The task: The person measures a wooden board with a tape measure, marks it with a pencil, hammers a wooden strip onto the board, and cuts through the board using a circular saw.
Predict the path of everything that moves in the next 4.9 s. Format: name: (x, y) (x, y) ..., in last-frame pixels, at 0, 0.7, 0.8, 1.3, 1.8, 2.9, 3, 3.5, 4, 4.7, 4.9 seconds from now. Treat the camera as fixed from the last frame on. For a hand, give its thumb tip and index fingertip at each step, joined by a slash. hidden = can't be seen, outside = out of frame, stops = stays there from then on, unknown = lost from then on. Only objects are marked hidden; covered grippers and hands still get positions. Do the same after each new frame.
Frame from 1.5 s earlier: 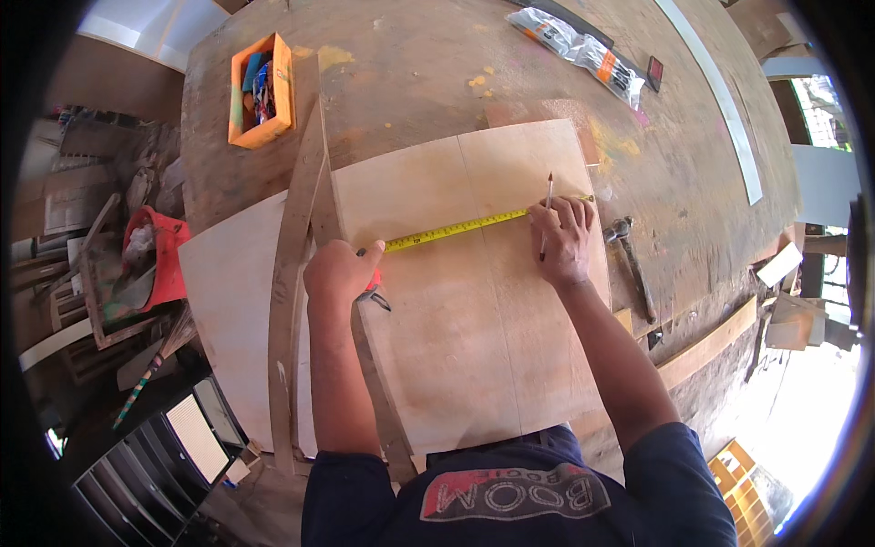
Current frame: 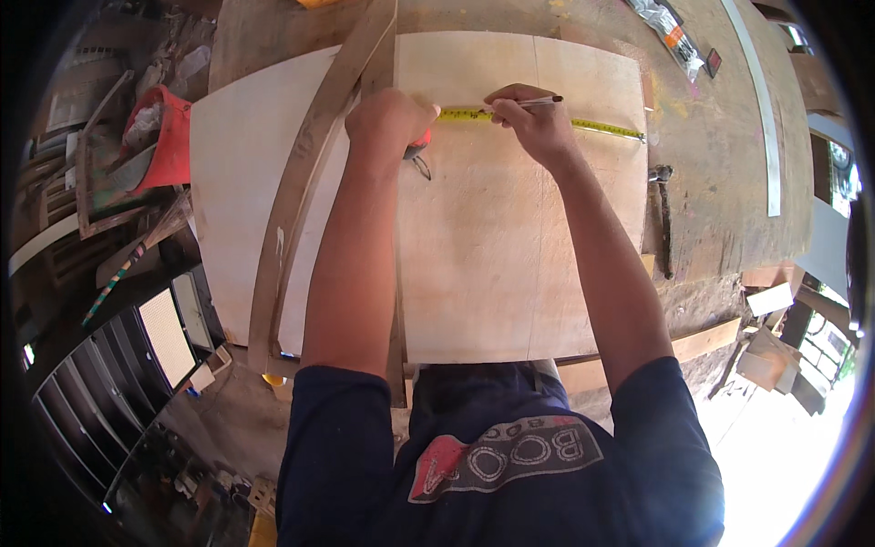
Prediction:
red tape measure with yellow blade: (421, 139) (420, 140) (420, 141) (420, 140) (421, 140) (421, 140) (421, 141) (422, 139) (424, 139) (561, 376) (594, 382)
marking pen: (526, 103) (524, 102) (523, 102) (522, 102) (522, 103) (523, 102) (524, 100) (529, 107) (536, 171) (611, 363) (633, 333)
left hand: (441, 114)/(403, 124) (438, 112)/(397, 121) (436, 113)/(397, 119) (431, 112)/(397, 118) (437, 112)/(396, 118) (436, 115)/(399, 123) (435, 115)/(399, 125) (435, 116)/(399, 126) (435, 111)/(403, 116) (544, 284)/(520, 282) (551, 298)/(534, 280)
right hand: (498, 102)/(491, 104) (498, 99)/(488, 101) (498, 100)/(487, 101) (497, 99)/(487, 100) (498, 100)/(487, 101) (503, 97)/(487, 101) (507, 93)/(489, 96) (507, 100)/(490, 98) (513, 162)/(516, 149) (580, 316)/(589, 290) (547, 320)/(550, 297)

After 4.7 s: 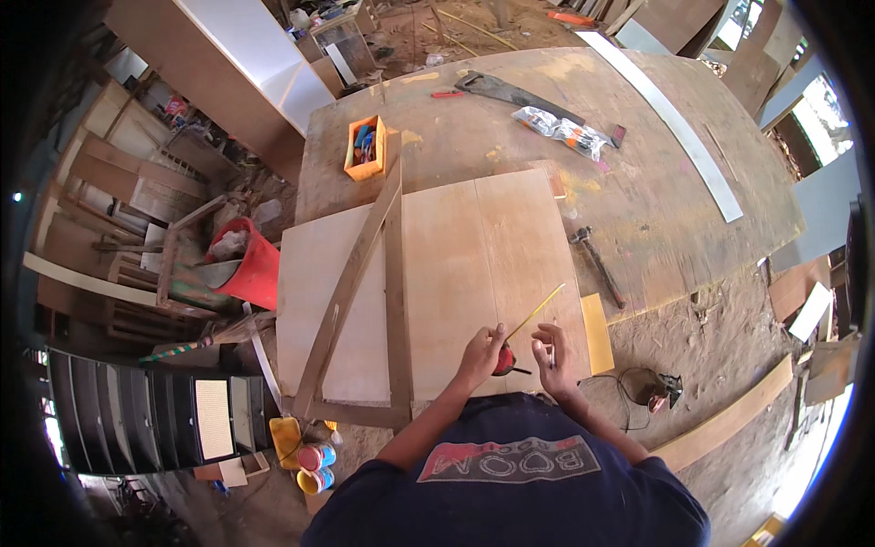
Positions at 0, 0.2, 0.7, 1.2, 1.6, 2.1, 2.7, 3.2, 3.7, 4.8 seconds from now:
red tape measure with yellow blade: (503, 360) (528, 358) (636, 258) stops
marking pen: (552, 356) (575, 337) (616, 301) (642, 274) (639, 280) stops
large wooden triangle square: (395, 290) (395, 290) (396, 296) (394, 291) (405, 299) (435, 309) (440, 310) (440, 310) (439, 307) (443, 299)
left hand: (504, 326)/(498, 341) (510, 334)/(507, 336) (395, 396)/(385, 394) (348, 393)/(339, 390) (326, 366)/(308, 357) (363, 366)/(342, 351) (363, 354)/(344, 341) stops
right hand: (534, 343)/(542, 327) (515, 356)/(518, 343) (624, 255)/(641, 249) (622, 277)/(647, 249) (572, 351)/(581, 344) (452, 420)/(454, 430) (455, 411)/(457, 424) (457, 412)/(458, 425) (457, 412)/(459, 424) (456, 406)/(466, 412)

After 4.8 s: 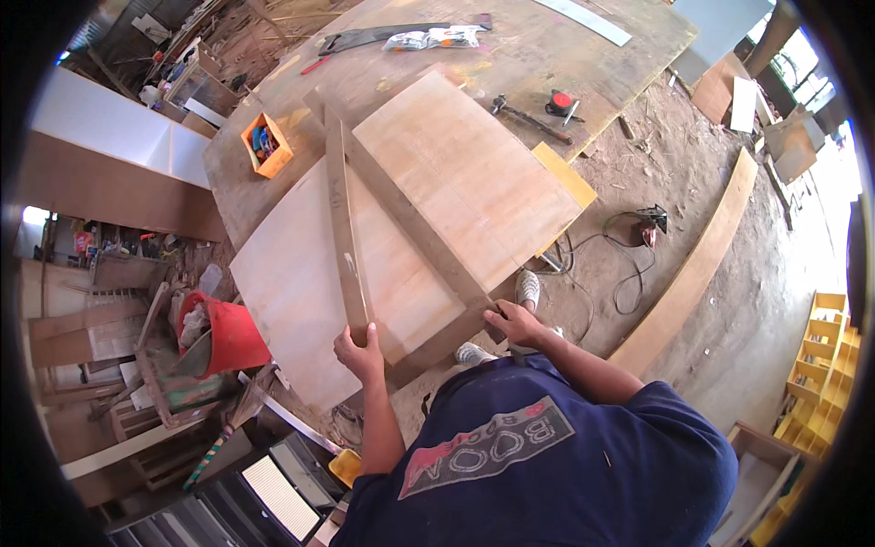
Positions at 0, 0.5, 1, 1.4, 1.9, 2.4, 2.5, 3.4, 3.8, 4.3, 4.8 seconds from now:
marking pen: (570, 112) (570, 112) (567, 109) (600, 142) (530, 225) (548, 158) (548, 155) (547, 126) (546, 114) stops
ball-peen hammer: (532, 120) (532, 120) (532, 120) (532, 120) (532, 120) (532, 120) (532, 120) (522, 107) (525, 193) (508, 228) (504, 224)
left hand: (371, 326)/(348, 326) (439, 336)/(401, 309) (454, 349)/(432, 310) (453, 342)/(428, 306) (463, 340)/(436, 301) (471, 341)/(442, 303) (472, 343)/(442, 305) (474, 349)/(454, 309) stops
right hand: (484, 313)/(495, 317) (551, 185)/(548, 185) (557, 125)/(556, 129) (579, 161)/(577, 150) (517, 232)/(514, 222) (557, 173)/(550, 159) (554, 161)/(546, 146) (534, 121)/(543, 115) (543, 213)/(540, 219) (526, 251)/(527, 238) (523, 245)/(527, 234)

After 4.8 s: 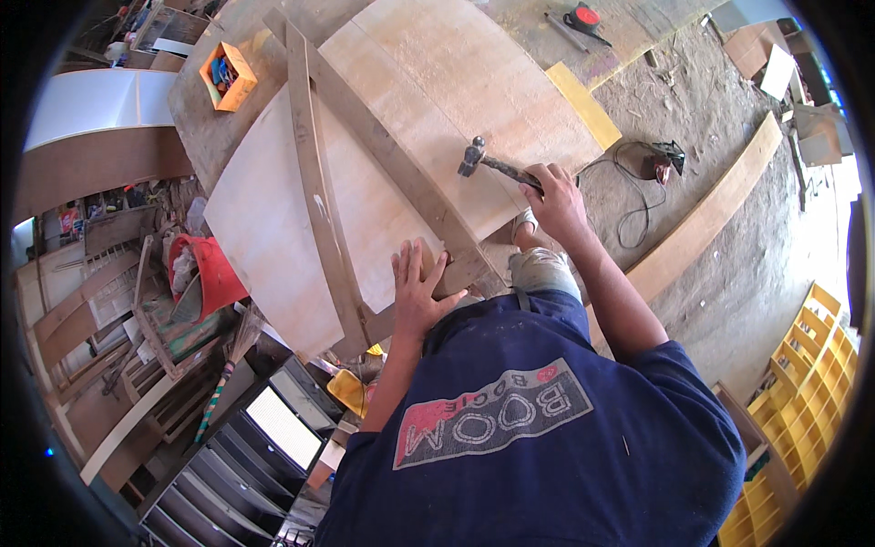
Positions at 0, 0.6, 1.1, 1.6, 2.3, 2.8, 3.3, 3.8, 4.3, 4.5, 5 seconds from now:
ball-peen hammer: (503, 168) (502, 167) (502, 166) (504, 167) (504, 167) (504, 166) (505, 168) (467, 188) (456, 189) (454, 190) (466, 189)
left hand: (463, 293)/(444, 255) (427, 316)/(416, 276) stops
right hand: (524, 187)/(530, 174) (523, 187)/(529, 175) (523, 187)/(531, 175) (523, 187)/(531, 176) (523, 187)/(529, 176) (521, 188)/(530, 176) (520, 186)/(529, 174) (487, 208)/(482, 185) (489, 212)/(462, 184) (485, 211)/(462, 184) (486, 213)/(477, 183)

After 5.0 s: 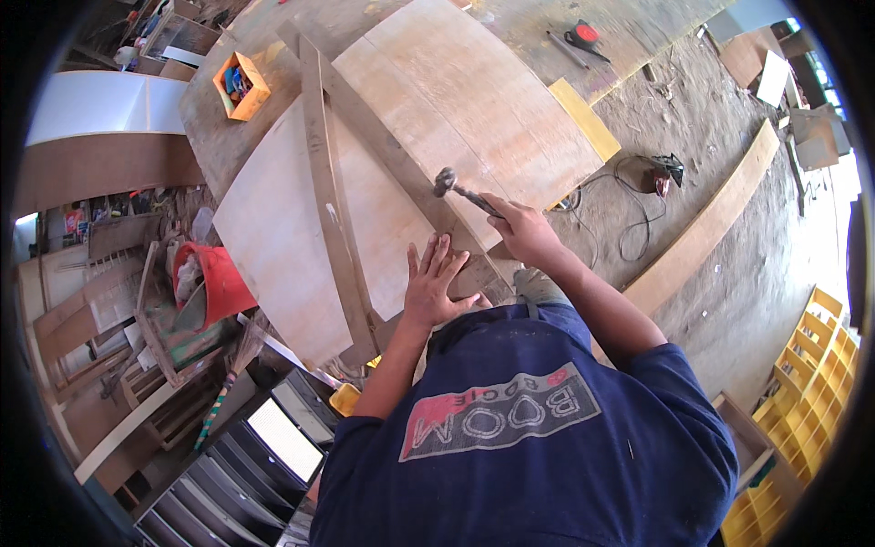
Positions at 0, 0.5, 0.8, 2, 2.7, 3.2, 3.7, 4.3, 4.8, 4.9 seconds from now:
ball-peen hammer: (474, 198) (540, 209) (509, 220) (483, 225) (471, 231) (458, 227) (477, 227) (475, 227) (532, 190) (526, 189)
left hand: (475, 297)/(466, 251) (474, 299)/(462, 250) (475, 297)/(463, 249) (471, 297)/(464, 248) (472, 296)/(464, 247) (473, 296)/(465, 246) (471, 293)/(464, 245) (472, 293)/(445, 237) (436, 222)/(406, 193) (423, 177)/(388, 153)
right hand: (493, 223)/(485, 194) (555, 242)/(549, 209) (538, 249)/(521, 219) (508, 254)/(494, 225) (498, 255)/(479, 226) (496, 258)/(471, 225) (512, 252)/(482, 222) (503, 253)/(483, 221) (541, 221)/(542, 189) (537, 220)/(537, 189)

